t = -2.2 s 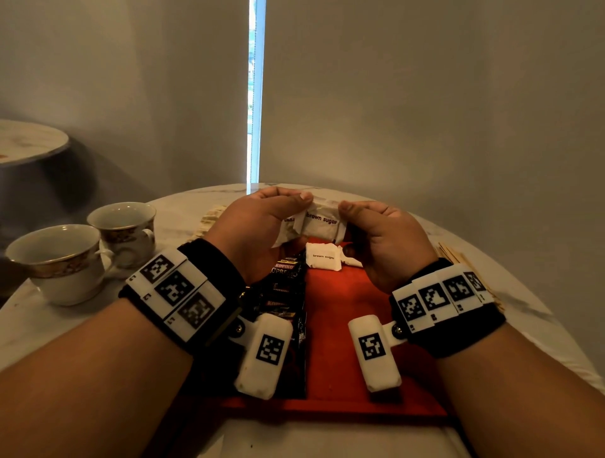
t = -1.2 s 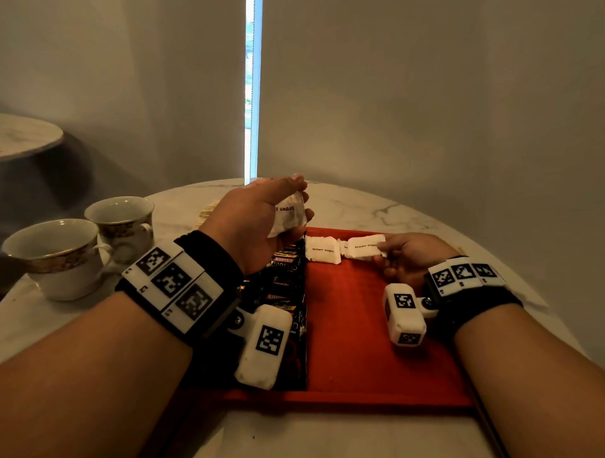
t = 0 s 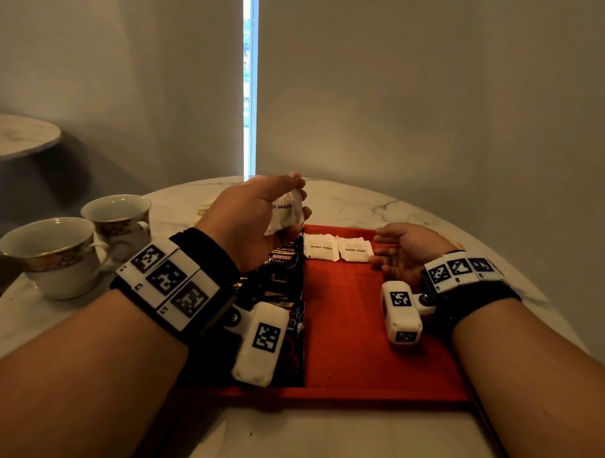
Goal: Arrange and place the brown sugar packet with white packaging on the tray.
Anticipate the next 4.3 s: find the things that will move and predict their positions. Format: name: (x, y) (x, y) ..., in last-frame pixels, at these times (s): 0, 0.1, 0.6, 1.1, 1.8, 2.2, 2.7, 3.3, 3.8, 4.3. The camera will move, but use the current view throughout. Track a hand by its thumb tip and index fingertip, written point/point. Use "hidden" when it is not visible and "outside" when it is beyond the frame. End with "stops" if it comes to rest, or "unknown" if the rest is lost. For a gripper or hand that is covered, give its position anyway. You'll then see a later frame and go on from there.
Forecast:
white brown sugar packet: hidden hidden hidden hidden (317, 202) (339, 201) (329, 207) (325, 219) (317, 210) (314, 205)
bunch of white brown sugar packets: (285, 212) (286, 211) (286, 211) (299, 208) (285, 215) (288, 215) (293, 227) (292, 228) (282, 222) (281, 221)
left hand: (299, 174)/(305, 184) (299, 175)/(305, 182) (298, 178)/(306, 183) (297, 201)/(313, 180) (309, 175)/(310, 186) (305, 182)/(307, 189) (314, 209)/(320, 192) (321, 200)/(320, 198) (308, 180)/(306, 189) (307, 175)/(303, 182)
right hand: (376, 232)/(373, 242) (378, 230)/(375, 238) (370, 230)/(364, 242) (372, 189)/(364, 202) (322, 213)/(324, 213) (346, 197)/(336, 196) (335, 202)/(329, 189) (324, 200)/(324, 202) (341, 188)/(333, 202) (329, 211)/(329, 211)

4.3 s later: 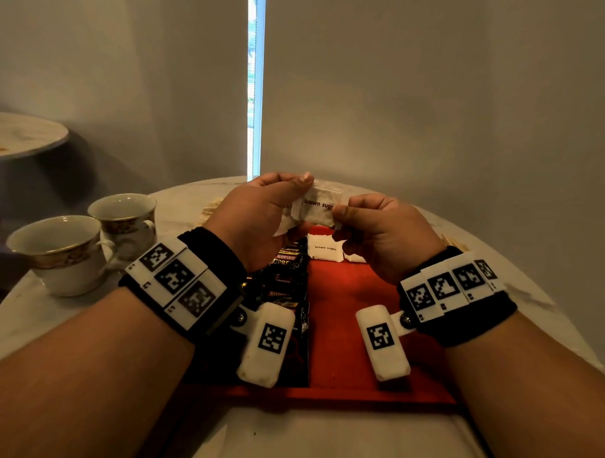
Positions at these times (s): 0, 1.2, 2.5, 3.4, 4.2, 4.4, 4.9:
white brown sugar packet: (320, 205) (349, 191) (326, 251) stops
white brown sugar packet: hidden hidden hidden hidden (333, 191) (346, 211) (339, 229)
bunch of white brown sugar packets: (285, 221) (289, 213) (291, 209) (305, 204) (290, 218) (289, 219) (297, 229)
left hand: (313, 175)/(308, 182) (306, 183)/(309, 190) (300, 176)/(308, 186) (300, 212)/(306, 186) (310, 180)/(311, 185) (306, 176)/(312, 189) (325, 203)/(325, 201)
right hand: (334, 211)/(334, 212) (361, 194)/(356, 196) (343, 251)/(336, 254) (361, 208)/(353, 216) (342, 205)/(332, 202) (350, 198)/(342, 195) (330, 210)/(328, 205)

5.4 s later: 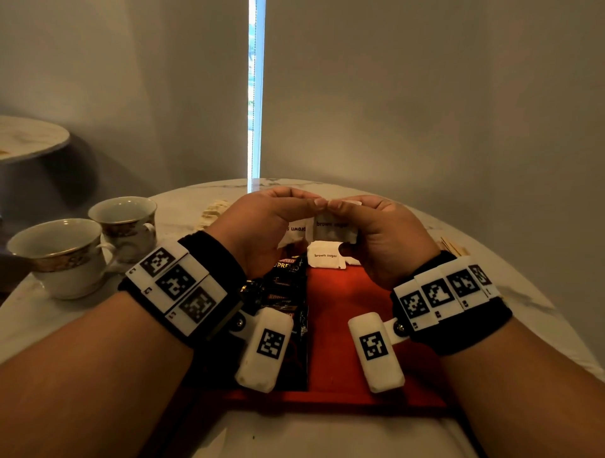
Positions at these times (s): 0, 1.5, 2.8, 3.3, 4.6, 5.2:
white brown sugar packet: (335, 223) (341, 210) (363, 256) (358, 262) stops
bunch of white brown sugar packets: (295, 231) (286, 220) (284, 221) (284, 220) (290, 224) (290, 218)
left hand: (322, 202)/(321, 203) (307, 184)/(309, 191) (308, 185)/(307, 191) (307, 184)/(307, 192) (316, 194)/(313, 193) (309, 175)/(315, 192)
right hand: (330, 203)/(326, 209) (349, 195)/(341, 201) (376, 243)/(367, 245) (376, 234)/(374, 238) (343, 205)/(336, 208) (343, 206)/(335, 205)

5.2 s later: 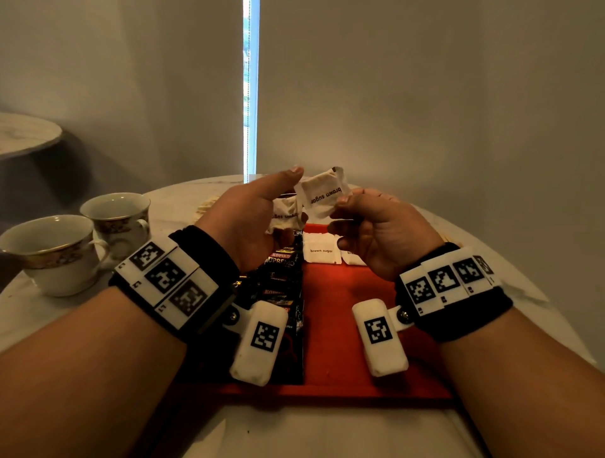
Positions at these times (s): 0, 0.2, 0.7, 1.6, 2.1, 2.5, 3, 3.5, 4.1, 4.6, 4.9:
white brown sugar packet: (322, 195) (334, 212) (332, 219) (326, 216) (320, 212) (320, 213) (333, 233) (323, 255) stops
bunch of white brown sugar packets: (285, 213) (288, 213) (292, 224) (290, 219) (284, 219) (285, 219) (284, 213) (284, 213) (284, 214) (285, 212) hidden
left hand: (303, 170)/(310, 187) (305, 175)/(308, 191) (315, 201)/(318, 201) (311, 188)/(310, 197) (304, 185)/(302, 194) (305, 188)/(303, 194) (299, 180)/(301, 187) (301, 181)/(302, 188) (301, 181)/(302, 188) (299, 188)/(304, 191) (288, 211)/(312, 192)
right hand: (338, 200)/(330, 199) (340, 198)/(331, 196) (328, 206)/(324, 198) (334, 199)/(329, 203) (342, 194)/(334, 199) (337, 200)/(339, 202) (348, 226)/(344, 225) (343, 249)/(334, 245) (336, 243)/(332, 248) (332, 241)/(327, 247) (337, 232)/(335, 240)

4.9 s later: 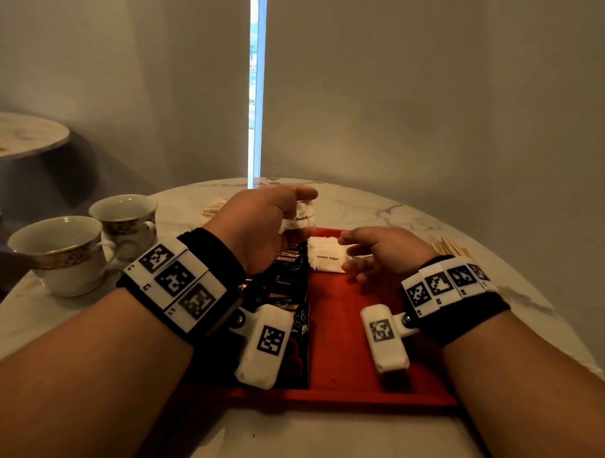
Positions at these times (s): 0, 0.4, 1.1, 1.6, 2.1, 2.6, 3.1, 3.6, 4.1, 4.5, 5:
white brown sugar packet: (301, 216) (301, 215) (321, 209) (331, 203) (338, 215) (333, 224) (326, 223) (322, 219) (324, 221) (324, 217) (336, 218)
left hand: (294, 215)/(318, 196) (302, 212)/(319, 194) (313, 202)/(318, 190) (307, 205)/(312, 190) (316, 200)/(317, 193) (324, 211)/(326, 204) (319, 198)/(317, 200) (311, 193)/(307, 194) stops
right hand: (342, 236)/(340, 244) (333, 237)/(329, 252) (356, 197)/(346, 207) (336, 213)/(337, 213) (340, 212)/(332, 205) (333, 216)/(341, 205) (333, 209)/(338, 212) (344, 207)/(345, 208) (337, 210)/(338, 212) (345, 207)/(345, 207) (350, 206)/(352, 206)

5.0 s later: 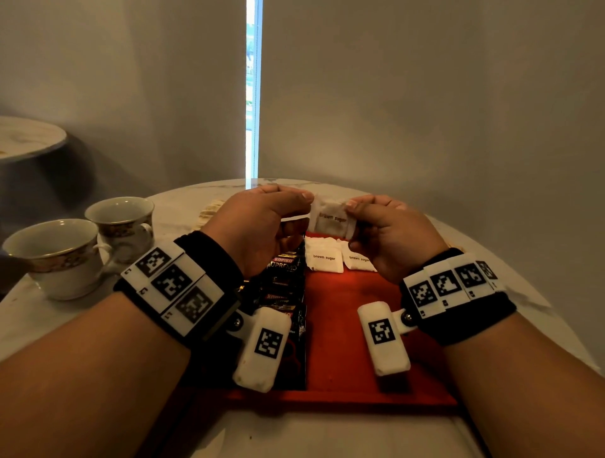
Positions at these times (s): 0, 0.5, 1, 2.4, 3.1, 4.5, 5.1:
white brown sugar packet: (333, 219) (367, 243) (362, 260) (360, 258) (357, 265) stops
left hand: (310, 197)/(310, 198) (309, 192)/(309, 194) (309, 192)/(310, 195) (308, 194)/(308, 196) (309, 193)/(309, 195) (337, 184)/(348, 213) (354, 194)/(363, 218)
right hand: (346, 206)/(349, 207) (378, 241)/(372, 229) (375, 255)/(363, 243) (372, 239)/(370, 242) (363, 230)/(360, 244) (453, 244)/(453, 247) (575, 418)/(510, 330)

